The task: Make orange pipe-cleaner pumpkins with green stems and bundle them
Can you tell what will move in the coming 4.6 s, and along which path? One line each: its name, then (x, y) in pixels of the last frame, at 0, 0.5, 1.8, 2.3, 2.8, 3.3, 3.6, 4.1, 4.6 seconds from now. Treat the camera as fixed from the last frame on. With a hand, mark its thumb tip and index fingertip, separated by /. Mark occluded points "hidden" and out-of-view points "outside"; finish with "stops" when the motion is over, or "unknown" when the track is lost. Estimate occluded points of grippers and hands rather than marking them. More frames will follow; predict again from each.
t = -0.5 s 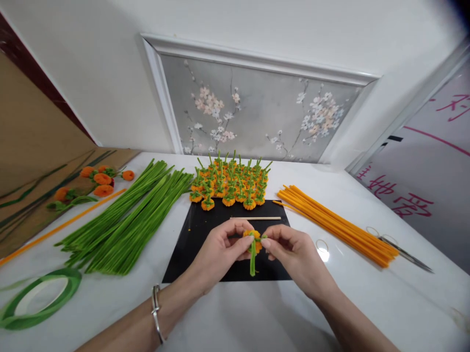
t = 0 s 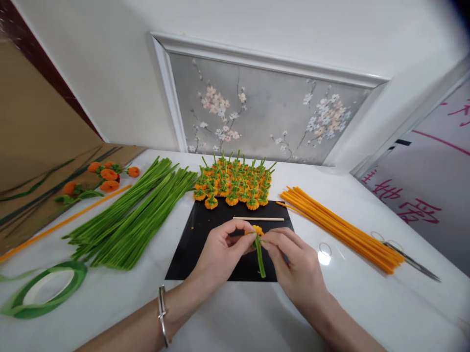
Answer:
orange pipe-cleaner pumpkin with green stem: (258, 239) (259, 240) (258, 240) (257, 240) (258, 241) (256, 240) (259, 247) (252, 259) (256, 241)
left hand: (260, 235)/(256, 235) (257, 238)/(257, 241) (257, 238)/(256, 241) (254, 238)/(255, 240) (258, 239)/(256, 242) (252, 239)/(254, 246) (253, 244)/(257, 251) (260, 246)/(255, 250) (249, 244)/(259, 256)
right hand: (270, 241)/(258, 245) (270, 240)/(267, 240) (271, 245)/(257, 240) (270, 245)/(258, 239) (270, 241)/(257, 243) (265, 240)/(261, 245) (261, 246)/(265, 259) (268, 250)/(256, 260) (258, 240)/(262, 263)

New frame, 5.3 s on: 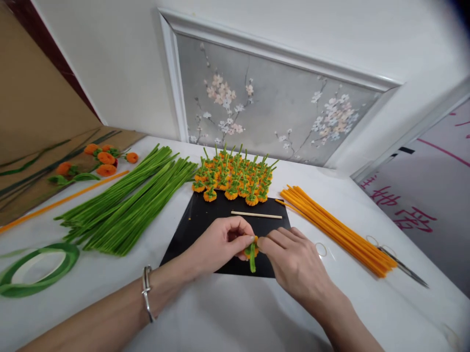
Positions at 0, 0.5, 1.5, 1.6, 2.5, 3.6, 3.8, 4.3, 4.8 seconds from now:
orange pipe-cleaner pumpkin with green stem: (253, 248) (253, 242) (258, 241) (257, 245) (251, 244) (253, 240) (255, 242) (256, 239) (254, 246)
left hand: (263, 237)/(254, 242) (255, 223)/(253, 238) (251, 240)/(259, 251) (254, 239)/(254, 249) (256, 235)/(253, 241) (258, 229)/(251, 236) (258, 232)/(259, 236) (256, 247)/(262, 229) (252, 248)/(258, 232)
right hand: (270, 244)/(261, 255) (263, 241)/(262, 248) (268, 246)/(264, 257) (268, 243)/(265, 257) (262, 241)/(256, 248) (256, 248)/(261, 245) (267, 239)/(266, 237) (263, 235)/(264, 243) (262, 241)/(261, 243)

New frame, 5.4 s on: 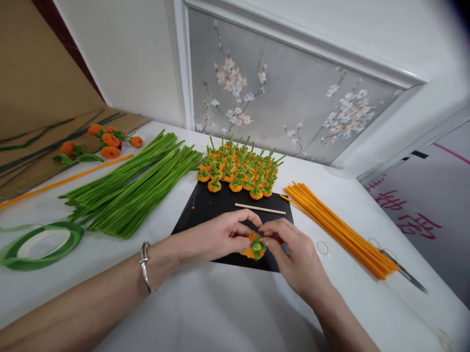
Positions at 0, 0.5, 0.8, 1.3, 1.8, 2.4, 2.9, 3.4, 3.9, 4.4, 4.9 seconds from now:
orange pipe-cleaner pumpkin with green stem: (255, 246) (259, 236) (259, 228) (259, 226) (260, 229) (260, 233) (262, 239) (255, 233) (259, 225) (257, 222) (258, 228)
left hand: (255, 245)/(263, 232) (265, 230)/(263, 230) (265, 243)/(268, 218) (260, 231)/(272, 227) (263, 234)/(273, 225) (264, 239)/(265, 232) (266, 241)/(269, 238) (254, 233)/(262, 210) (259, 218)/(263, 215) (254, 226)/(257, 212) (252, 227)/(264, 225)
right hand: (269, 236)/(260, 237) (266, 233)/(267, 239) (268, 227)/(269, 238) (273, 236)/(264, 231) (275, 238)/(262, 230) (274, 238)/(263, 233) (276, 238)/(259, 241) (278, 225)/(273, 227) (263, 230)/(261, 225) (273, 229)/(271, 219) (268, 231)/(263, 228)

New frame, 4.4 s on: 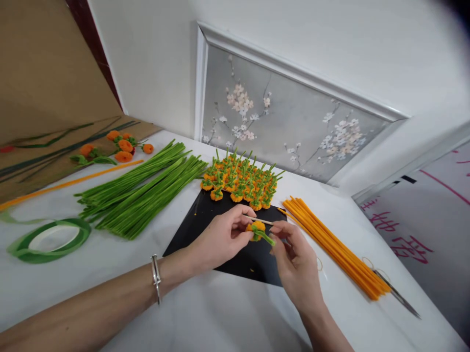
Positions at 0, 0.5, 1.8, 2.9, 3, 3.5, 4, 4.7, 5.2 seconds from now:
orange pipe-cleaner pumpkin with green stem: (257, 231) (258, 237) (259, 238) (254, 233) (254, 231) (270, 224) (264, 234) (261, 232) (261, 231)
left hand: (255, 234)/(258, 221) (252, 235)/(263, 234) (260, 236)/(259, 229) (252, 209)/(256, 226) (255, 215)/(256, 226) (248, 226)/(259, 205) (267, 241)/(270, 244) (255, 239)/(251, 251) (258, 238)/(253, 257)
right hand: (272, 238)/(270, 229) (267, 240)/(262, 237) (279, 232)/(273, 235) (279, 237)/(273, 231) (277, 235)/(271, 233) (258, 239)/(255, 245) (254, 241)/(252, 249) (263, 241)/(267, 228) (272, 240)/(264, 230)

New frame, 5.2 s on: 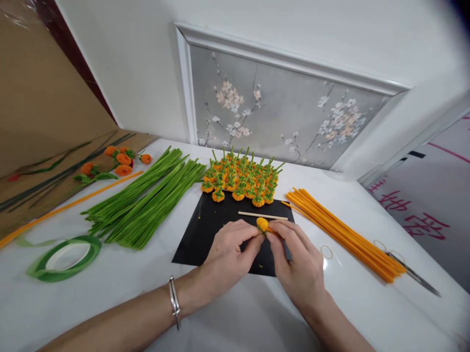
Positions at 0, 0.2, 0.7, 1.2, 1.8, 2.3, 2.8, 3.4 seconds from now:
orange pipe-cleaner pumpkin with green stem: (263, 228) (266, 228) (261, 222) (267, 229) (258, 219) (262, 230) (262, 228) (247, 213)
left hand: (261, 236)/(258, 254) (261, 234)/(260, 251) (262, 227)/(264, 241) (265, 240)/(265, 257) (258, 231)/(259, 243) (260, 243)/(264, 252) (263, 242)/(266, 250) (253, 224)/(257, 232)
right hand: (275, 236)/(266, 227) (275, 235)/(272, 223) (279, 233)/(276, 221) (277, 236)/(271, 227) (272, 241)/(267, 236) (252, 258)/(254, 270) (254, 256)/(254, 261) (251, 247)/(249, 259)

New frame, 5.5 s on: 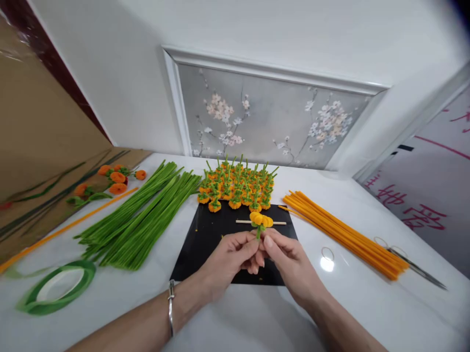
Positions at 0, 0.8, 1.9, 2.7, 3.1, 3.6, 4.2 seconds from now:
orange pipe-cleaner pumpkin with green stem: (261, 223) (261, 233) (261, 237) (264, 243) (267, 246) (266, 243) (266, 246)
left hand: (264, 240)/(261, 261) (258, 245)/(260, 234) (257, 248)/(263, 235) (265, 252)/(264, 234) (265, 252)/(268, 238) (268, 258)/(272, 231) (267, 253)/(270, 239)

